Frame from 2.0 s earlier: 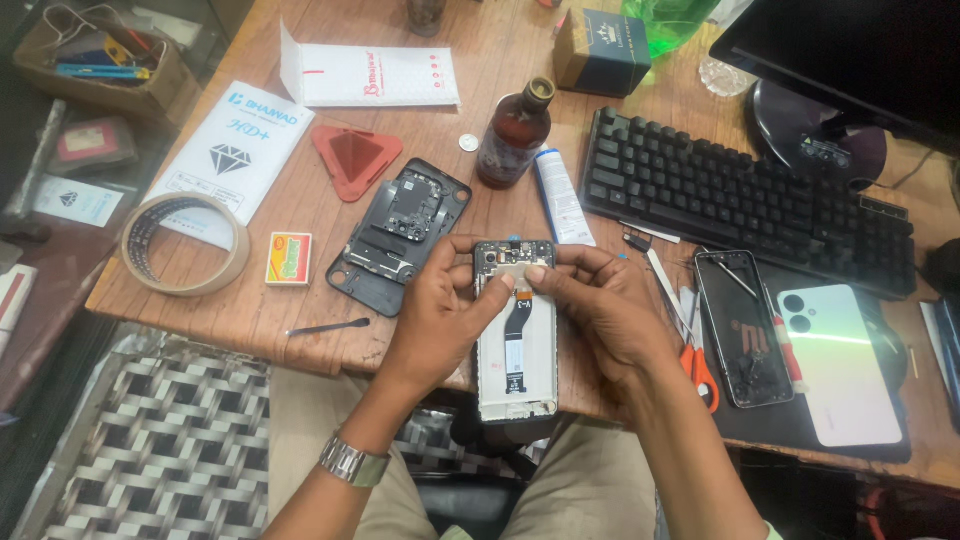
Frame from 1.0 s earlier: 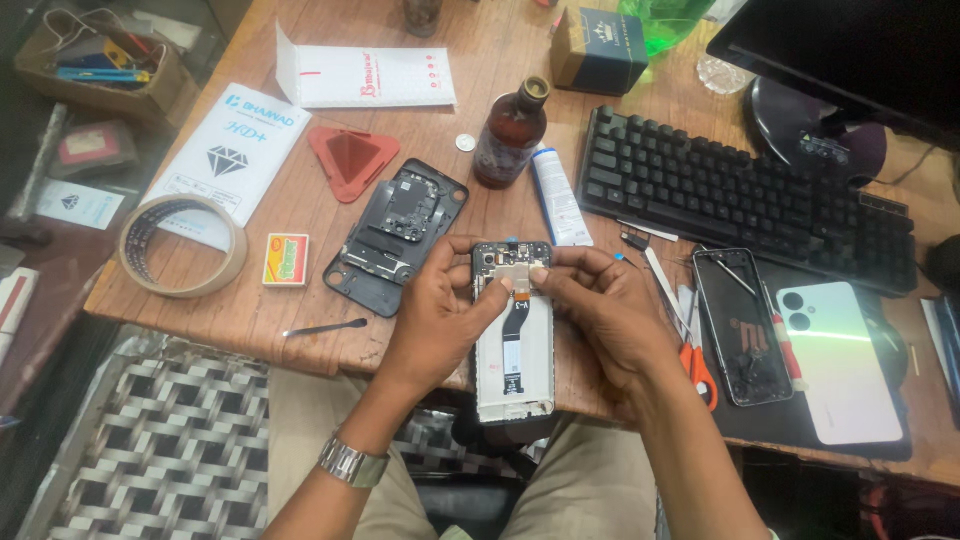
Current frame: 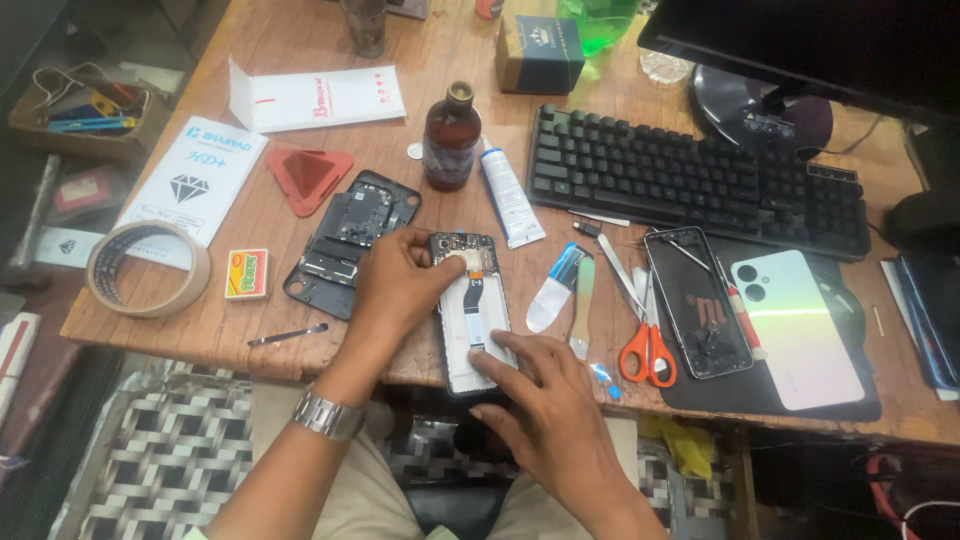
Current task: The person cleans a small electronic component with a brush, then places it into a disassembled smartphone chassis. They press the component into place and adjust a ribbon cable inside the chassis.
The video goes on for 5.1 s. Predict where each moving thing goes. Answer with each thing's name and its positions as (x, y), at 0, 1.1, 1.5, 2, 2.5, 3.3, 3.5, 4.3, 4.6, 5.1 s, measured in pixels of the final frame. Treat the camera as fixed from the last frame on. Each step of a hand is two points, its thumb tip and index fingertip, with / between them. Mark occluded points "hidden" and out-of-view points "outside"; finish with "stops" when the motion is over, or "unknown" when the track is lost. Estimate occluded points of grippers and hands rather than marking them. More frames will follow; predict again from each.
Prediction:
ribbon cable with orange connector: (474, 318) (484, 319) (483, 302) (481, 309) (485, 310) (493, 311) (493, 311) (486, 313) stops
left hand: (457, 264)/(431, 250) (464, 263)/(434, 239) (458, 268)/(448, 236) (453, 274)/(441, 246) stops
right hand: (478, 416)/(475, 355) (498, 413)/(504, 350) (483, 321)/(504, 284) (467, 319)/(496, 282) (475, 320)/(519, 283) (486, 326)/(525, 281) (481, 330)/(525, 279) (477, 330)/(486, 277) stops

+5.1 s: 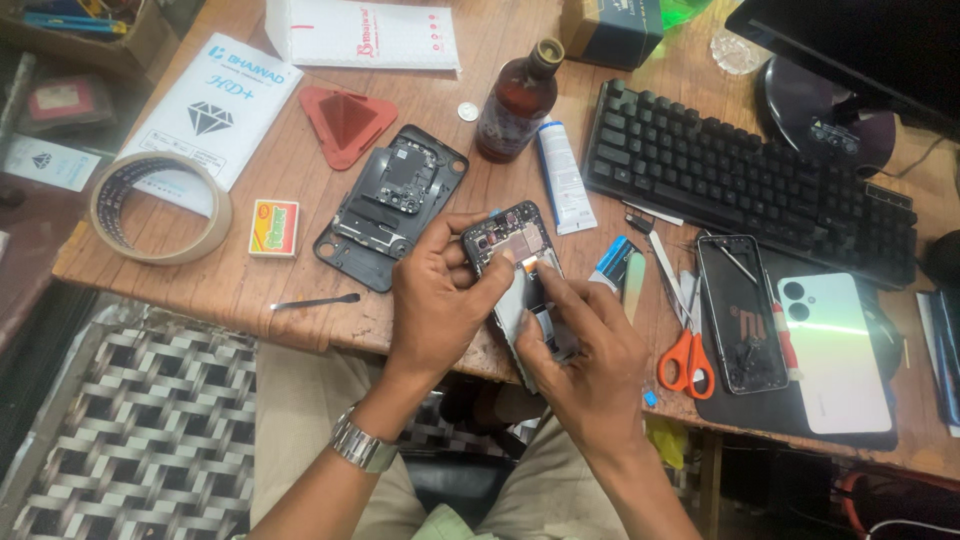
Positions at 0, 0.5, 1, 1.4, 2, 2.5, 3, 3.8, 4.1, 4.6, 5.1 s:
right hand: (526, 321)/(543, 263) (524, 320)/(538, 259) (522, 319)/(532, 261) (517, 315)/(531, 262) (528, 309)/(532, 259) (540, 301)/(530, 267) (545, 296)/(530, 264) (546, 304)/(533, 263) (543, 300)/(530, 264) (542, 299)/(529, 264) (550, 295)/(539, 265)

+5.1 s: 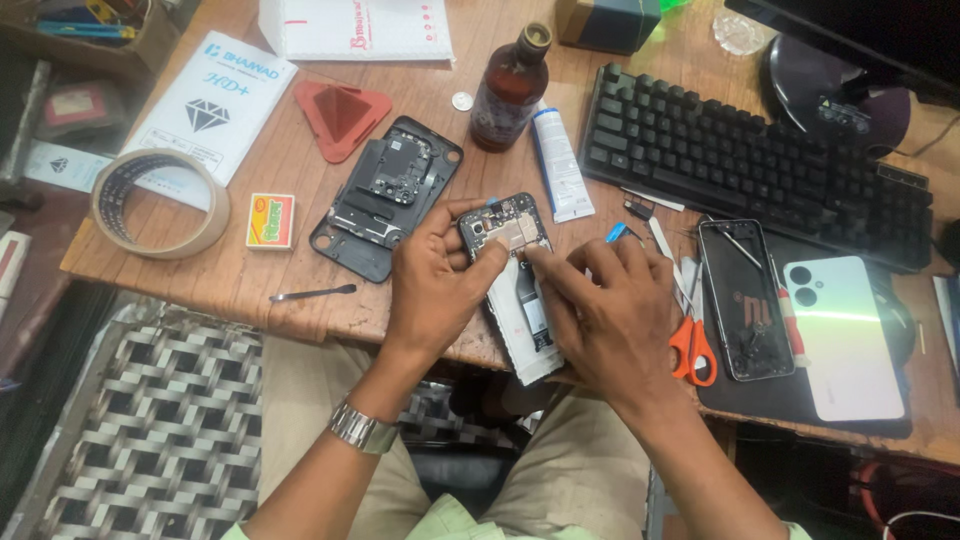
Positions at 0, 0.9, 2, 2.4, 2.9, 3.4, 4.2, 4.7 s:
ribbon cable with orange connector: (530, 301) (529, 296) (521, 297) (520, 298) (520, 300) (505, 300) (503, 290) (504, 278)
left hand: (500, 243)/(489, 206) (499, 239)/(489, 200) (492, 240)/(466, 206) (491, 238)/(464, 205) (492, 242)/(463, 207) (480, 238)/(456, 200) (484, 237)/(479, 224) (489, 247)/(481, 226)
right hand: (545, 283)/(532, 252) (550, 364)/(542, 330) (526, 394)/(546, 338) (526, 391)/(543, 340) (524, 390)/(543, 341) (497, 393)/(518, 344) (502, 366)/(509, 311) (483, 345)/(503, 288)

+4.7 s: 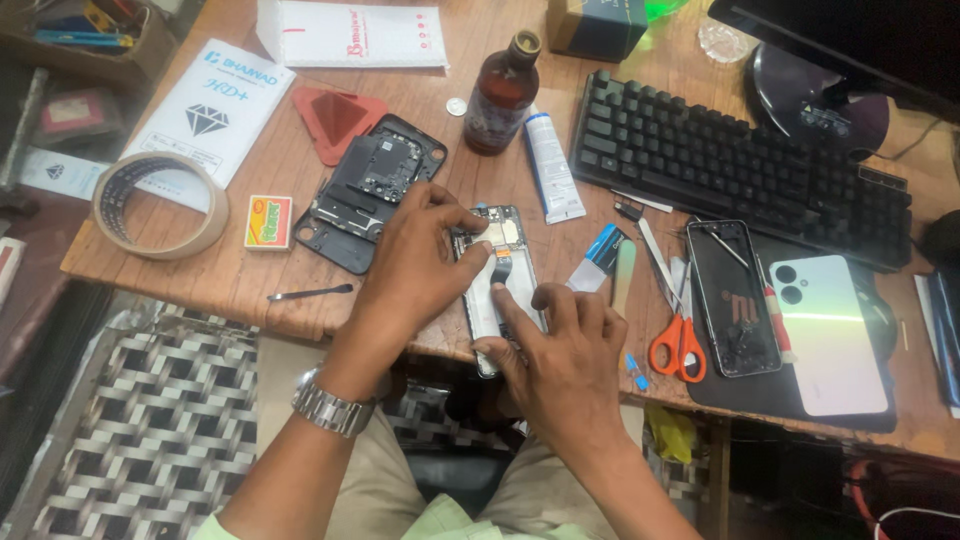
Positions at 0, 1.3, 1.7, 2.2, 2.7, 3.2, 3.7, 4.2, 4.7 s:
ribbon cable with orange connector: (499, 280) (504, 302) stops
left hand: (485, 250)/(477, 231) (500, 280)/(477, 229) (497, 281)/(478, 228) (495, 280)/(483, 237) (496, 281)/(489, 243) (498, 282)/(503, 230) stops
right hand: (479, 346)/(498, 291) (521, 305)/(513, 269) (532, 295)/(509, 263) (528, 299)/(510, 262) (518, 304)/(508, 260) stops

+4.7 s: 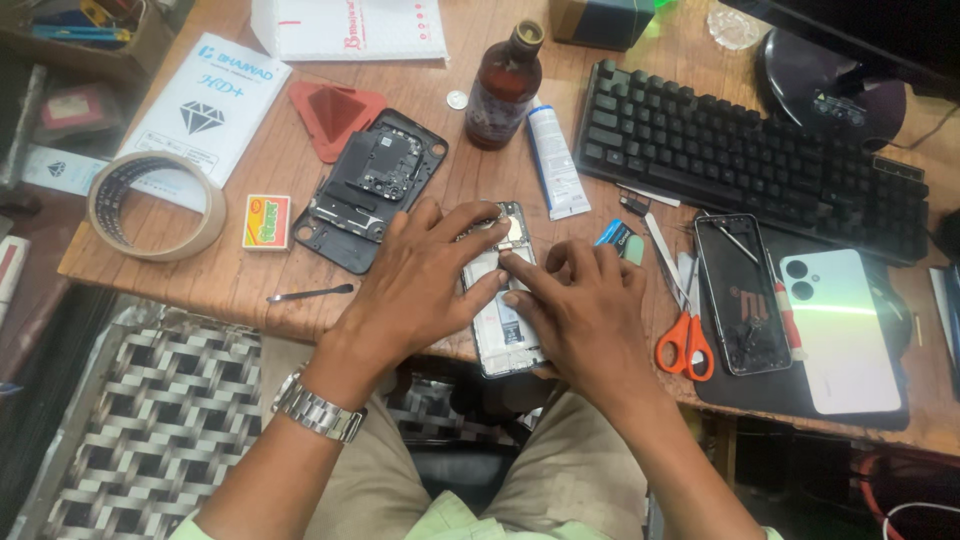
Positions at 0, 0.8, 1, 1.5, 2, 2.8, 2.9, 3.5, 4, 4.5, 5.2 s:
ribbon cable with orange connector: (506, 300) (506, 302) (506, 293) (506, 287) (504, 293) (504, 298) (503, 297) (502, 296) (504, 288) (504, 272) (505, 302)
left hand: (494, 284)/(502, 230) (500, 280)/(504, 230) (498, 279)/(503, 230) (500, 285)/(503, 230) (495, 282)/(500, 232) (497, 275)/(496, 233) (497, 275)/(497, 231) (497, 275)/(498, 231) (502, 265)/(502, 227) (498, 265)/(498, 227) (490, 280)/(498, 227)
right hand: (513, 303)/(507, 259) (526, 319)/(510, 286) (525, 344)/(508, 306) (518, 341)/(506, 297) (508, 350)/(501, 310) (505, 366)/(505, 323) (507, 371)/(507, 328) (508, 360)/(505, 317) (502, 354)/(507, 298) (490, 344)/(505, 278) (516, 321)/(506, 273)

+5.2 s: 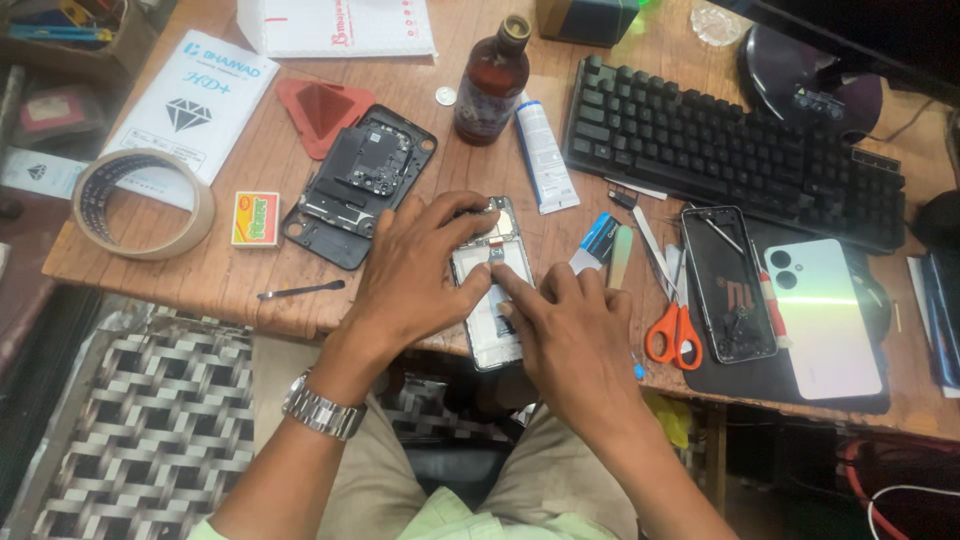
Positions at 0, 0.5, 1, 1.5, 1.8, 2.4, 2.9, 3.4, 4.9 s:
left hand: (483, 274)/(490, 222) (493, 291)/(490, 224) (495, 286)/(491, 223) (496, 285)/(495, 209) (497, 286)/(488, 251) (494, 288)/(489, 272) (491, 294)/(491, 273) (499, 296)/(499, 270) (503, 298)/(504, 271)
right hand: (509, 314)/(499, 266) (539, 311)/(504, 268) (520, 352)/(502, 312) (507, 357)/(497, 311) (504, 358)/(497, 312) (501, 362)/(498, 312) (540, 369)/(541, 322) (808, 385)/(825, 361) (620, 405)/(625, 386)

